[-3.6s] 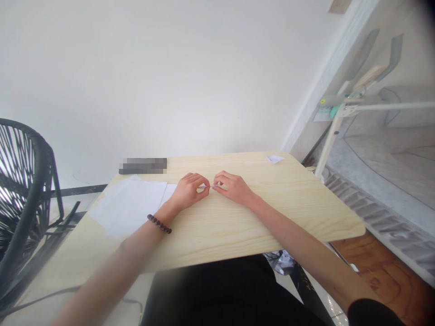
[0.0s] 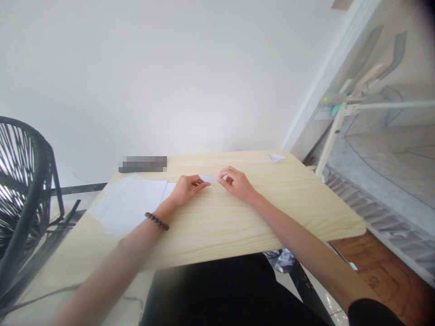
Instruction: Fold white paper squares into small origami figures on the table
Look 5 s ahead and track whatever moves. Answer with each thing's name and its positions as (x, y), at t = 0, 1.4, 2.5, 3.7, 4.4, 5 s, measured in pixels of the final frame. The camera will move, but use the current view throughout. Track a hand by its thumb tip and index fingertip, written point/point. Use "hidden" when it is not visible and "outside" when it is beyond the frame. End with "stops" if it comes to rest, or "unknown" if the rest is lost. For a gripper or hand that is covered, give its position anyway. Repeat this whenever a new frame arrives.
left hand: (209, 185)/(206, 187) (209, 186)/(215, 184) (209, 186)/(211, 179) (209, 187)/(211, 188) (207, 182)/(209, 183) (209, 186)/(213, 182)

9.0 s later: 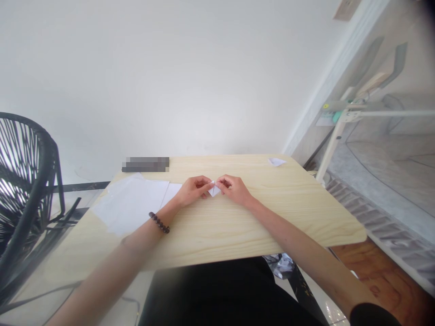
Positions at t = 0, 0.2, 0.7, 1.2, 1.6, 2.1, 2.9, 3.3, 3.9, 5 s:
folded white paper: (214, 190) (213, 191) (211, 188) (212, 182) (212, 185) stops
left hand: (213, 185)/(214, 186) (213, 186)/(213, 187) (211, 182)/(212, 184) (215, 190)/(214, 188) (215, 193)/(215, 193) (214, 192)/(214, 194) (214, 191)/(214, 190) (212, 186)/(211, 181) (211, 185)/(213, 183) (213, 195)/(215, 192)

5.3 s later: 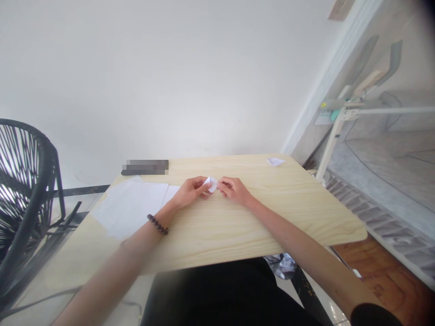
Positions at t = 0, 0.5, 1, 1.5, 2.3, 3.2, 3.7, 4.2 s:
folded white paper: (211, 185) (211, 189) (211, 189) (211, 189) (213, 185) (214, 196) (214, 189) (214, 182)
left hand: (211, 186)/(214, 186) (209, 184)/(211, 185) (210, 185)/(213, 185) (210, 185)/(211, 187) (211, 189)/(212, 187) (213, 190)/(214, 192) (210, 183)/(212, 184) (205, 179)/(207, 177)
right hand: (219, 186)/(218, 191) (215, 195)/(219, 199) (216, 195)/(217, 200) (216, 197)/(221, 202) (217, 189)/(217, 191) (218, 190)/(216, 194) (220, 183)/(219, 186) (224, 177)/(220, 177)

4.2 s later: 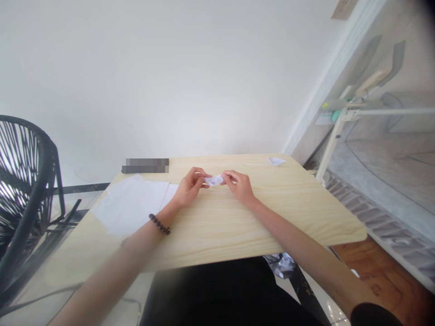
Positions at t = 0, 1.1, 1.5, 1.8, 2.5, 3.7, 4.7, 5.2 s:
left hand: (206, 178)/(208, 176) (210, 185)/(212, 185) (211, 187)/(212, 187) (210, 187)/(212, 187) (209, 184)/(211, 184) (210, 183)/(209, 182) (211, 189)/(216, 184) (210, 188)/(214, 183)
right hand: (225, 176)/(221, 176) (219, 184)/(212, 181) (219, 188)/(211, 184) (217, 192)/(212, 187) (217, 189)/(217, 187) (219, 182)/(221, 180) (221, 180)/(220, 180) (218, 187)/(214, 184)

